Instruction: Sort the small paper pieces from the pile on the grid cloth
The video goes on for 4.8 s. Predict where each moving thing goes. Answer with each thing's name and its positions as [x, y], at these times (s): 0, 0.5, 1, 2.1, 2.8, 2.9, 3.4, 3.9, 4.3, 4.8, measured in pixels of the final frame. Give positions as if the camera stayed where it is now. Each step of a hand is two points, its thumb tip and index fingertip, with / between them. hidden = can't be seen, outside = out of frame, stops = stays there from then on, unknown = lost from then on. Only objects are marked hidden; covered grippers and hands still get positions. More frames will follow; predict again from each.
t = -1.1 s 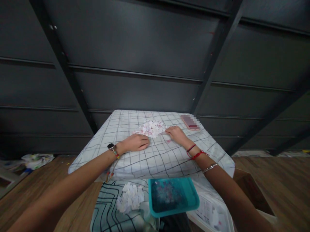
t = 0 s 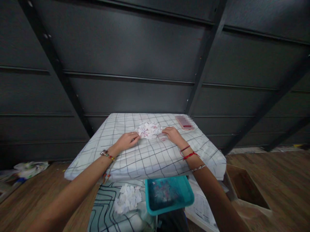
clear pink plastic scraper: [162, 137] [162, 136] [162, 137] [162, 136] [163, 139] [164, 139] [163, 138] [163, 143] [162, 145] [163, 148]
left hand: [139, 138]/[139, 140] [139, 138]/[139, 141] [139, 138]/[139, 141] [140, 137]/[139, 141] [146, 155]/[154, 150] stops
right hand: [164, 133]/[162, 134] [164, 133]/[161, 134] [164, 133]/[162, 134] [164, 133]/[162, 133] [165, 136]/[163, 138] [167, 136]/[165, 137] [166, 136]/[164, 137] [166, 140]/[166, 142] [163, 141]/[163, 143] [165, 144]/[163, 145]

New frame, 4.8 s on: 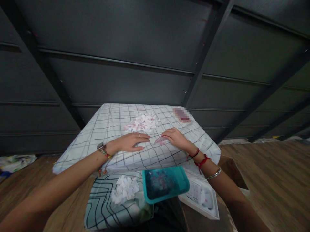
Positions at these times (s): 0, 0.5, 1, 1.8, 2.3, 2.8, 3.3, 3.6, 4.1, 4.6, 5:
clear pink plastic scraper: [161, 140] [163, 142] [162, 148] [163, 145] [142, 126] [140, 128] [143, 130] [143, 131] [148, 127] [152, 128] [151, 129]
left hand: [144, 149]/[151, 143] [144, 149]/[151, 143] [144, 148]/[151, 142] [142, 137]/[148, 132] [124, 124]/[123, 120] [128, 124]/[127, 119] stops
right hand: [163, 136]/[161, 138] [167, 137]/[164, 139] [166, 144]/[165, 147] [169, 143]/[166, 145] [145, 125]/[143, 125] [146, 128]/[142, 127] [146, 128]/[144, 129] [147, 129]/[144, 130] [152, 126]/[150, 127] [156, 126]/[154, 127] [156, 127]/[154, 129]

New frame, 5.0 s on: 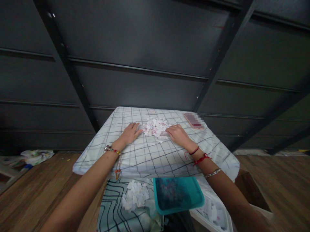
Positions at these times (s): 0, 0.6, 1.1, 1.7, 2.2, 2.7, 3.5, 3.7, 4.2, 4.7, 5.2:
clear pink plastic scraper: [164, 134] [164, 136] [164, 135] [168, 138] [166, 141] [170, 145] [175, 143] [176, 142] [180, 144] [179, 143] [183, 143]
right hand: [168, 132]/[167, 134] [168, 133]/[166, 135] [168, 133]/[167, 134] [172, 136]/[170, 138] [171, 138]/[169, 142] [174, 141]/[173, 144] [179, 138]/[177, 141] [180, 138]/[179, 141] [185, 140]/[184, 144] [184, 139]/[182, 142] [188, 139]/[187, 142]

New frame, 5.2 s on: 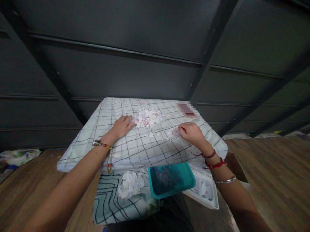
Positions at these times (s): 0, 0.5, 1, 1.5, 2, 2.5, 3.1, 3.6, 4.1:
clear pink plastic scraper: [176, 132] [177, 136] [174, 138] [176, 150] [178, 141] [162, 133] [154, 131] stops
right hand: [181, 129]/[179, 132] [182, 133]/[179, 134] [180, 137]/[177, 138] [182, 147]/[178, 151] [184, 140]/[180, 140] [165, 133]/[165, 135] [159, 129]/[156, 130] [158, 130]/[155, 131] [159, 133]/[157, 133]

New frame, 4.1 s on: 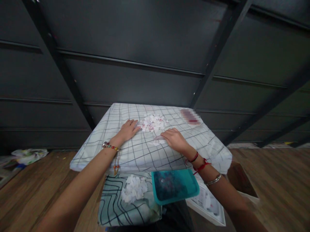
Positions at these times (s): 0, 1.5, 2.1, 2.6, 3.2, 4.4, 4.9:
clear pink plastic scraper: [159, 138] [158, 144] [147, 148] [136, 165] [161, 136] [151, 133] [150, 130]
small white paper scraps: [156, 142] [156, 148] [146, 153] hidden hidden hidden hidden
left hand: [140, 128]/[138, 121] [140, 128]/[138, 121] [140, 128]/[139, 121] [140, 127]/[138, 121] [140, 127]/[138, 121] [135, 139]/[128, 129] [134, 139]/[128, 129]
right hand: [164, 137]/[162, 138] [160, 144]/[161, 147] [150, 149]/[151, 151] [141, 165]/[140, 167] [166, 136]/[163, 135] [155, 132]/[153, 132] [154, 129]/[154, 131]

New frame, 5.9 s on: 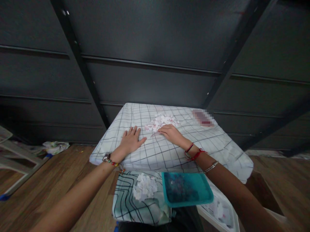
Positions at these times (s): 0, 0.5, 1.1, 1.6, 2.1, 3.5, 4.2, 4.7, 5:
clear pink plastic scraper: [156, 134] [163, 138] [177, 149] [175, 150] [180, 158] [168, 117] [171, 121] [173, 123] [178, 126]
right hand: [160, 133]/[158, 133] [167, 136]/[164, 137] [181, 145]/[179, 147] [181, 147]/[179, 150] [186, 155]/[182, 157] [171, 116]/[170, 117] [174, 120]/[173, 122] [177, 123]/[176, 124] [182, 124]/[180, 126]

